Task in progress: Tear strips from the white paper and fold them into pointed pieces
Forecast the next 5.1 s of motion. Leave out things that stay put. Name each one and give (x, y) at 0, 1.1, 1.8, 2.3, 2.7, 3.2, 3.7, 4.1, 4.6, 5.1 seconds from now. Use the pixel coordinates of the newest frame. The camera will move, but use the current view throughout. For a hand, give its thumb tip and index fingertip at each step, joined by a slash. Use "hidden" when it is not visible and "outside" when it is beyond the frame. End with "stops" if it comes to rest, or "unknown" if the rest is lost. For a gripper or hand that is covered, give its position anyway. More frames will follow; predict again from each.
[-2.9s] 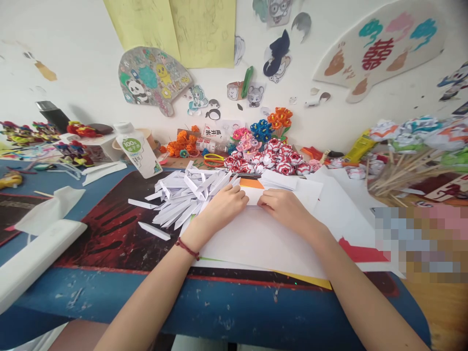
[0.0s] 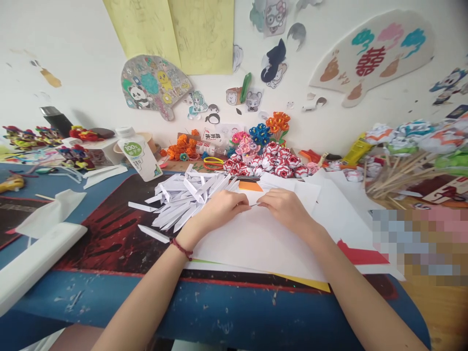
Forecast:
white paper strip folded to a point: (253, 203) (253, 204) (250, 206) (252, 201) (254, 199) (226, 180) hidden hidden hidden hidden
left hand: (248, 206)/(247, 208) (239, 207)/(253, 208) (245, 206)/(242, 211) (241, 201)/(242, 208) (242, 200)/(242, 206) (216, 184)/(219, 186) (219, 184)/(223, 174) (224, 187)/(227, 181) (227, 191)/(230, 188) (228, 193)/(232, 191)
right hand: (261, 201)/(259, 207) (268, 200)/(261, 206) (254, 206)/(256, 213) (265, 202)/(260, 208) (271, 199)/(264, 205) (291, 181)/(290, 186) (287, 188)/(287, 181) (284, 186)/(281, 180) (281, 188)/(282, 180) (278, 189)/(282, 181)

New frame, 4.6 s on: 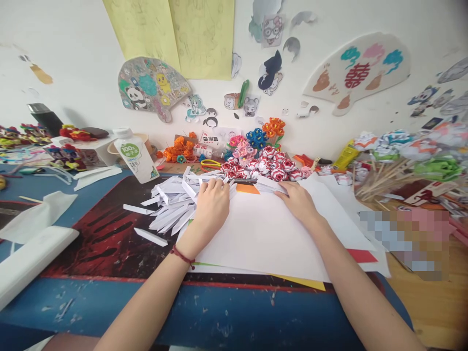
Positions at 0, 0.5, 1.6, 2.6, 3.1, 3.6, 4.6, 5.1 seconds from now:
white rectangular paper slip: (271, 183) (271, 183) (269, 183) (278, 172) (258, 184) (258, 186) (265, 192) (262, 194)
left hand: (226, 193)/(228, 190) (227, 196)/(230, 193) (229, 196)/(232, 194) (234, 199)/(236, 199) (243, 196)/(240, 200) (250, 200)/(247, 211) (256, 212)/(250, 209) (251, 206)/(245, 204)
right hand: (277, 190)/(278, 183) (275, 191)/(278, 184) (279, 189)/(278, 185) (286, 179)/(281, 182) (254, 197)/(259, 208) (259, 192)/(259, 201) (258, 198)/(247, 197) (258, 198)/(246, 195)

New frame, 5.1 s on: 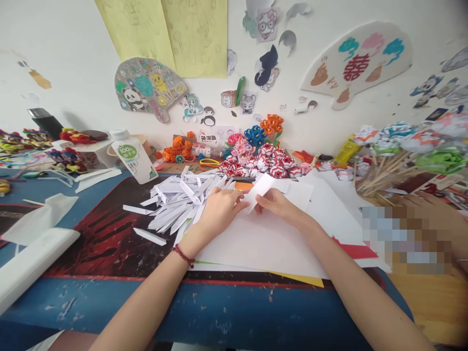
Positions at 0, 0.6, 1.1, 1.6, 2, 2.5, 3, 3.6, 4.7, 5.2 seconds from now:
white rectangular paper slip: (257, 191) (255, 188) (250, 190) (253, 194) (249, 210) (252, 212) (256, 216) (238, 179) (254, 194) (254, 195)
white rectangular paper slip: hidden hidden hidden hidden (260, 202) (257, 190) (255, 190) (270, 179) stops
left hand: (249, 204)/(243, 202) (241, 198)/(237, 202) (239, 192)/(239, 202) (245, 195)/(245, 207) (247, 198)/(245, 193) (240, 199)/(239, 199) (249, 205)/(246, 215) (230, 179)/(231, 186) (244, 201)/(251, 191) (249, 197)/(252, 193)
right hand: (255, 196)/(244, 193) (254, 194)/(251, 198) (258, 193)/(257, 200) (258, 195)/(252, 198) (252, 203)/(251, 204) (259, 203)/(255, 206) (258, 204)/(259, 209) (268, 181)/(270, 197) (252, 196)/(252, 205) (256, 191)/(254, 204)

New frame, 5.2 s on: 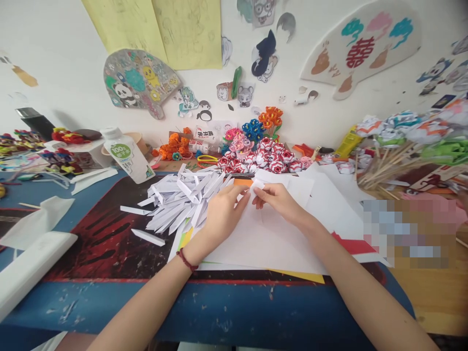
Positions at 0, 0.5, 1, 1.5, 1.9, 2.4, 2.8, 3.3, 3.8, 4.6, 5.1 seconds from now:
white rectangular paper slip: (253, 193) (245, 208) (248, 207) (248, 206) (247, 207) (245, 209) (245, 211) (248, 214) (249, 217) (254, 199) (268, 175)
left hand: (247, 195)/(250, 191) (249, 191)/(250, 196) (247, 189)/(247, 193) (246, 189)/(245, 193) (245, 189)/(245, 194) (245, 187)/(244, 192) (248, 188)/(245, 195) (247, 189)/(245, 196) (248, 190)/(246, 195) (253, 194)/(250, 202) (247, 189)/(246, 196)
right hand: (255, 189)/(253, 202) (251, 196)/(253, 209) (254, 191)/(252, 200) (254, 190)/(253, 204) (253, 192)/(252, 202) (252, 193)/(255, 206) (251, 196)/(254, 207) (253, 196)/(254, 208) (253, 196)/(255, 206) (263, 180)/(264, 193) (285, 165)/(285, 173)

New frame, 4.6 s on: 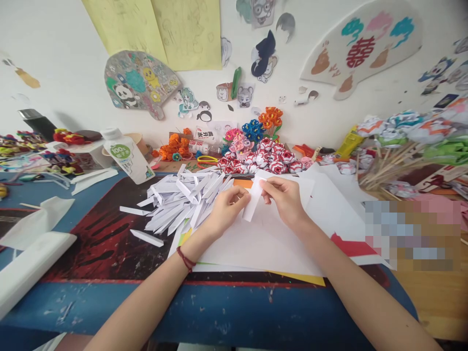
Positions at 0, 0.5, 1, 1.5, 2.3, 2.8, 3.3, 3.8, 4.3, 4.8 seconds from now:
white rectangular paper slip: (253, 199) (268, 175) (251, 180) (252, 179) (248, 184) (246, 184) (243, 188) (242, 189) (248, 186) (249, 182)
left hand: (252, 195)/(250, 202) (247, 190)/(246, 196) (246, 179)/(245, 179) (253, 187)/(250, 177) (242, 176)/(245, 174) (240, 170)/(241, 182) (236, 174)/(238, 174) (234, 175)/(238, 172) (235, 177)/(240, 175) (236, 166)/(237, 171)
right hand: (262, 181)/(263, 193) (285, 165)/(285, 173) (255, 173)/(257, 179) (254, 170)/(254, 178) (249, 171)/(244, 179) (249, 172)/(248, 182) (245, 176)/(241, 182) (242, 180)/(237, 181) (245, 174)/(243, 179) (247, 172)/(244, 178)

